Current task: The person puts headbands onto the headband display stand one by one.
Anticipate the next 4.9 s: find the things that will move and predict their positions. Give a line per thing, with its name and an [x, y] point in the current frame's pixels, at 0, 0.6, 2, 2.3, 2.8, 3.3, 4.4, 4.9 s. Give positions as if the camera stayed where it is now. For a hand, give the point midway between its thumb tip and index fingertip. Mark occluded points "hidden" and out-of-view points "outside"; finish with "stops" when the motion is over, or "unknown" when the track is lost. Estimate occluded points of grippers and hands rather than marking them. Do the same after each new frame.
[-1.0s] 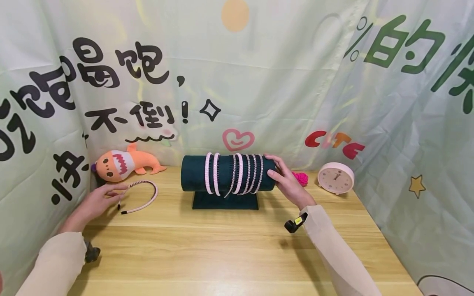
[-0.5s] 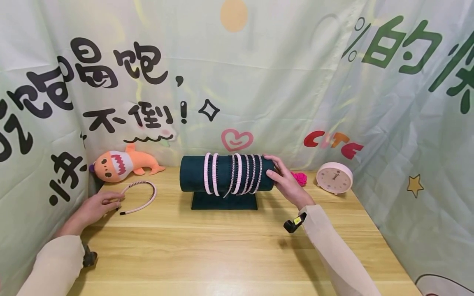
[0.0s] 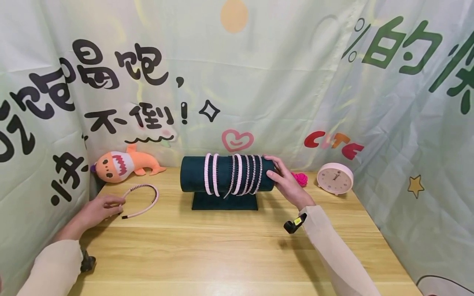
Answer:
pink toothed headband with black tips: [141, 201] [145, 204] [146, 210] [143, 211] [139, 215] stops
left hand: [126, 205] [133, 206] [140, 203] [137, 203] [133, 202] [132, 203] [128, 208] [129, 206]

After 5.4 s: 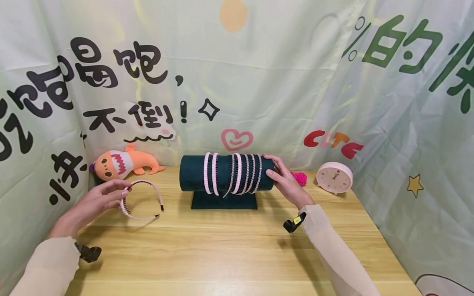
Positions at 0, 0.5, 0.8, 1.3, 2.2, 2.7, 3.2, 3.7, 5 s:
pink toothed headband with black tips: [141, 200] [153, 185] [160, 179] [167, 173] [178, 173] [182, 173] [183, 173] [184, 173] [197, 173]
left hand: [131, 190] [145, 174] [153, 168] [164, 162] [182, 160] [186, 158] [190, 157] [187, 163] [201, 164]

